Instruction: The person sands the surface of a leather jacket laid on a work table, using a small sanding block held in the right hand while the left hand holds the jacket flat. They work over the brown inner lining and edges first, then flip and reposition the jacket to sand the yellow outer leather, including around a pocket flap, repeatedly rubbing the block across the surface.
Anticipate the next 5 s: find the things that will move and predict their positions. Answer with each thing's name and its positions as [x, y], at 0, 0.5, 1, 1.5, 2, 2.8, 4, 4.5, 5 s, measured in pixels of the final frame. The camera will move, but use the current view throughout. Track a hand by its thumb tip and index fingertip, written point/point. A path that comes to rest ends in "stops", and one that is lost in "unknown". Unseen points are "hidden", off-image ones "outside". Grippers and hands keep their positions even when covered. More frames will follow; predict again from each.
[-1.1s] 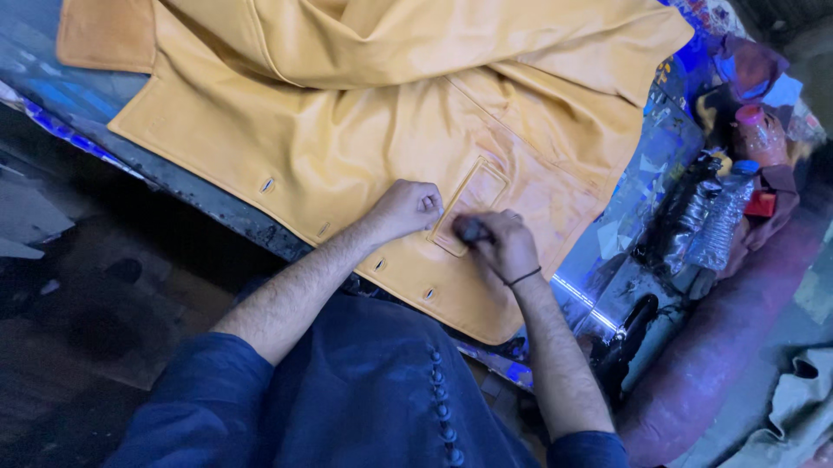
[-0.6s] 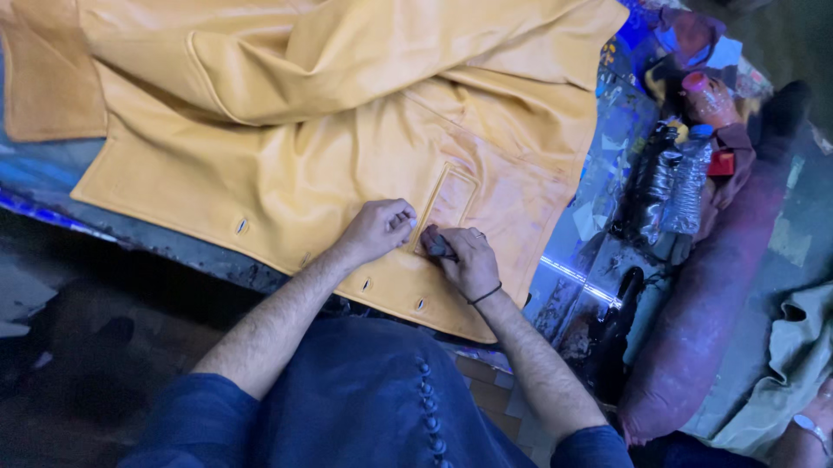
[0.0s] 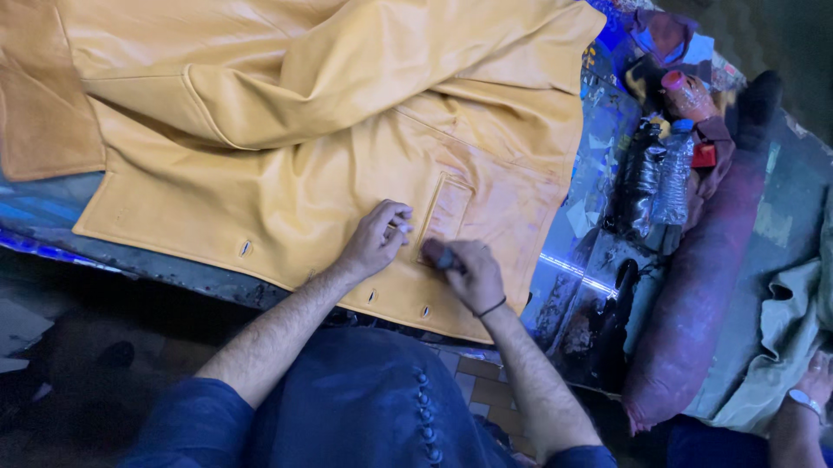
dark brown sanding block: [439, 254] [424, 216] [450, 148] [405, 243] [425, 281] [396, 313] [456, 324] [415, 281] [472, 248]
yellow leather jacket: [332, 143] [328, 146] [321, 141] [319, 144] [308, 143] [313, 153] [336, 140] [341, 130] [348, 120]
left hand: [403, 227]/[407, 212] [388, 222]/[395, 196] [369, 171]/[364, 141] [370, 177]/[368, 156] [363, 178]/[363, 160] [321, 300]/[332, 286] [443, 277]/[448, 254] [379, 242]/[385, 222] [410, 237]/[409, 216]
right hand: [445, 274]/[439, 252] [431, 235]/[426, 206] [445, 171]/[443, 149] [429, 242]/[417, 220] [409, 303]/[410, 282] [397, 315]/[407, 302] [430, 326]/[445, 318] [429, 287]/[442, 279] [475, 241]/[483, 241]

